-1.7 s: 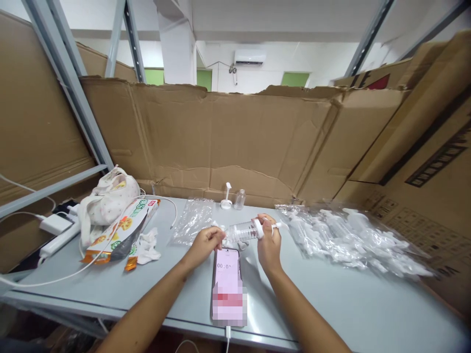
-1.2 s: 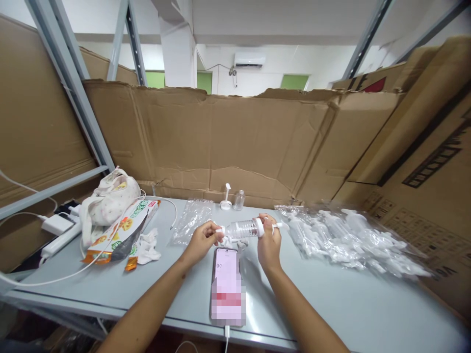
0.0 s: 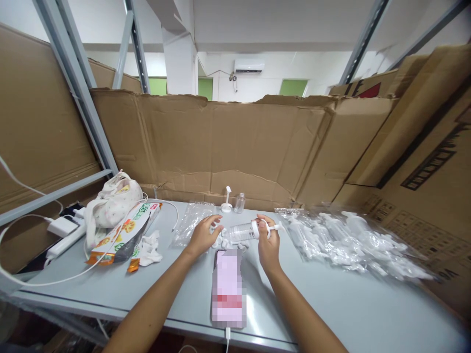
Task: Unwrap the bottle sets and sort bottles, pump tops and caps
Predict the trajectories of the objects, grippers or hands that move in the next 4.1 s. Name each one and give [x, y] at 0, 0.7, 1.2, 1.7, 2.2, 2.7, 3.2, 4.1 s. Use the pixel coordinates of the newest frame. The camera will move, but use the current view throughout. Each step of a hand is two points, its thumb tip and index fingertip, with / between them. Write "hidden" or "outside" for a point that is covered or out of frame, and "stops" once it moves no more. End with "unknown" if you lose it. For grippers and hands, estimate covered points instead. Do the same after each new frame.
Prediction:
clear graduated bottle: [241, 232] [235, 241] [233, 238] [223, 236] [205, 221] [204, 218] [204, 219] [209, 223]
white pump top: [264, 228] [255, 232] [253, 229] [260, 216] [242, 203] [221, 206] [221, 204] [217, 202]
left hand: [220, 227]/[223, 219] [241, 252]/[238, 235] [238, 248]/[235, 228] [229, 243]/[226, 226] [213, 224]/[207, 212] [209, 221]/[206, 211] [210, 222]/[206, 211] [216, 228]/[209, 212]
right hand: [262, 222]/[258, 217] [252, 225]/[246, 225] [252, 226]/[245, 219] [274, 208]/[270, 209] [241, 205]/[241, 208] [221, 202]/[220, 203] [222, 202]/[220, 206] [224, 231]/[210, 219]

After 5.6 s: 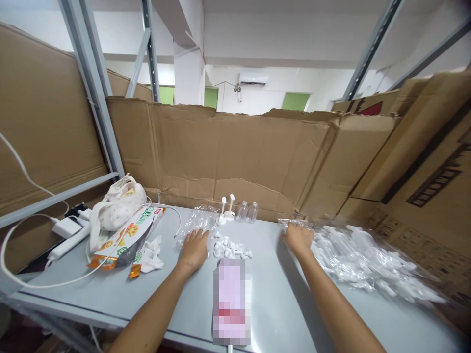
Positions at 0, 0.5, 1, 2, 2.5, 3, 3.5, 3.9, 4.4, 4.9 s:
clear plastic bag: hidden [285, 230] [230, 237] [236, 229] [249, 223] [206, 272] [212, 239] [245, 225] [248, 230] [251, 230]
clear bottle with white pump top: hidden hidden [230, 239] [236, 232] [245, 227] [216, 252] [220, 231] [247, 231] [246, 240] [244, 239]
bunch of small white caps: hidden hidden hidden [251, 218] [268, 218] [252, 214] [234, 211] [268, 215] [265, 219] [279, 224]
left hand: [203, 244]/[209, 233] [219, 241]/[223, 233] [199, 229]/[230, 226] [217, 236]/[216, 215] [211, 226]/[219, 225] unknown

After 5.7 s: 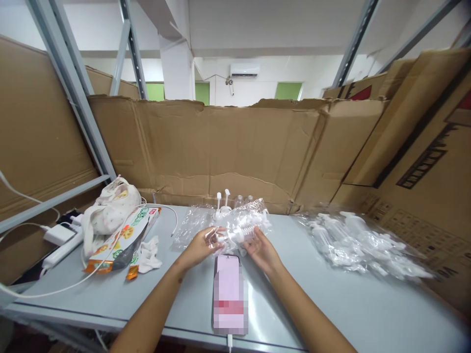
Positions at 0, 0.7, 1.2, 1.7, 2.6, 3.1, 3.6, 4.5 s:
clear plastic bag: [239, 225] [260, 212] [262, 215] [263, 215] [254, 217] [256, 207] [266, 203] [280, 198]
clear bottle with white pump top: [235, 233] [213, 213] [187, 226] [182, 228] stops
bunch of small white caps: [255, 220] [266, 223] [270, 225] [264, 227] [258, 231] [234, 235] [234, 239] [234, 239]
small white nozzle cap: hidden [240, 204] [217, 209] [193, 214] stops
left hand: [225, 245]/[226, 231] [184, 229]/[182, 226] [174, 241]/[175, 237] [226, 259]/[235, 248] [224, 230]/[220, 232] [221, 229]/[219, 229] [222, 228]/[225, 227] [222, 229]/[225, 226]
right hand: [254, 227]/[252, 225] [278, 218]/[271, 216] [277, 220]/[276, 219] [271, 221]/[272, 216] [269, 225]/[266, 209] [247, 234]/[246, 217] [258, 225]/[252, 217] [268, 220]/[267, 210]

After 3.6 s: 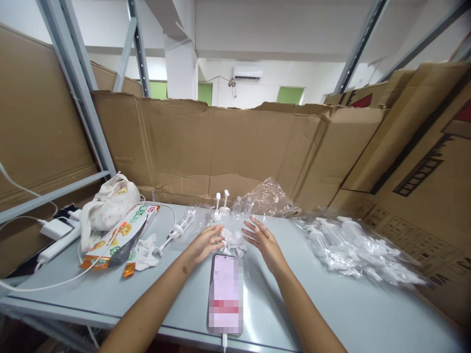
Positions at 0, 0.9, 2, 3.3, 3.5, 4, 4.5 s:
clear plastic bag: [265, 205] [279, 201] [236, 223] [234, 281] [232, 284] [234, 285] [243, 260]
left hand: [220, 228]/[223, 228] [221, 229]/[224, 226] [220, 226]/[220, 228] [220, 226]/[217, 235] [223, 229]/[219, 237] [219, 227]/[218, 232] [221, 228]/[219, 233]
right hand: [256, 226]/[251, 218] [267, 222]/[265, 212] [249, 234]/[246, 234] [251, 230]/[252, 238] [252, 228]/[252, 236] [254, 228]/[255, 230] [253, 228]/[252, 229]

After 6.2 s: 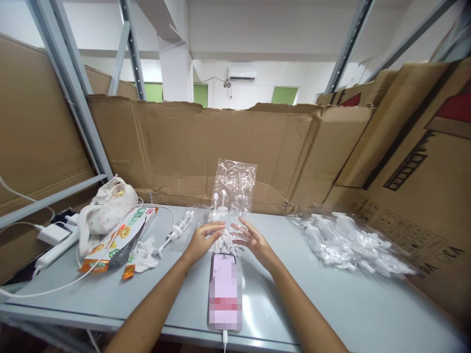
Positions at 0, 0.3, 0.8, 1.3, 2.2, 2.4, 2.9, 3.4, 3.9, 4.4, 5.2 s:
clear plastic bag: [233, 194] [236, 197] [236, 198] [232, 199] [238, 200] [233, 201] [199, 221] [188, 231] [191, 232] [192, 219] [192, 219]
clear bottle with white pump top: [180, 227] [180, 227] [180, 227] [180, 227] [180, 227] [182, 227] [170, 221] [168, 223] [175, 229] [192, 229] [241, 222]
small white nozzle cap: [190, 214] [190, 214] [190, 214] [190, 214] [190, 214] [189, 215] [181, 202] [183, 203] [190, 206] [220, 204] [226, 236]
left hand: [222, 232]/[226, 227] [222, 233]/[227, 231] [218, 227]/[210, 211] [219, 230]/[214, 216] [198, 225]/[195, 211] [186, 237]/[181, 220] [176, 224]/[172, 211] [175, 219]/[171, 213] [180, 224]/[176, 217] [205, 226]/[203, 214] [229, 243]/[230, 237]
right hand: [254, 241]/[239, 219] [240, 235]/[234, 228] [240, 233]/[235, 228] [239, 234]/[234, 230] [244, 231]/[244, 228] [241, 233]/[247, 229] [216, 238]/[213, 238] [200, 241]/[196, 243] [202, 239]/[202, 237] [222, 231]/[208, 219] [243, 226]/[242, 227]

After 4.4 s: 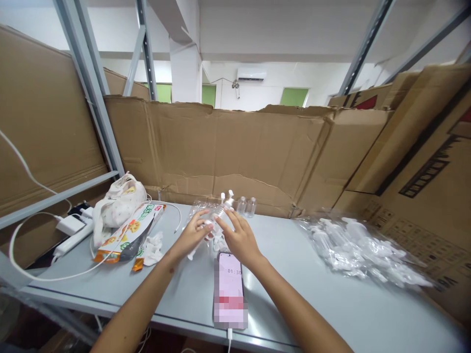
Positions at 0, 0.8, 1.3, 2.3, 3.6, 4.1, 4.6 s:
clear bottle with white pump top: [211, 223] [253, 221] [255, 217] [252, 219] [262, 220] stops
small white nozzle cap: [229, 203] [233, 235] [231, 236] [227, 232] [217, 222] [216, 232] [221, 229]
left hand: [213, 224]/[211, 212] [236, 243]/[236, 236] [229, 233]/[227, 254] [225, 229]/[228, 241] [217, 224]/[212, 232] [216, 236]/[216, 234] [221, 230]/[225, 226]
right hand: [229, 230]/[216, 218] [251, 226]/[249, 227] [249, 233]/[245, 231] [244, 234]/[242, 228] [251, 229]/[251, 224] [247, 230]/[246, 227] [248, 230]/[248, 228]

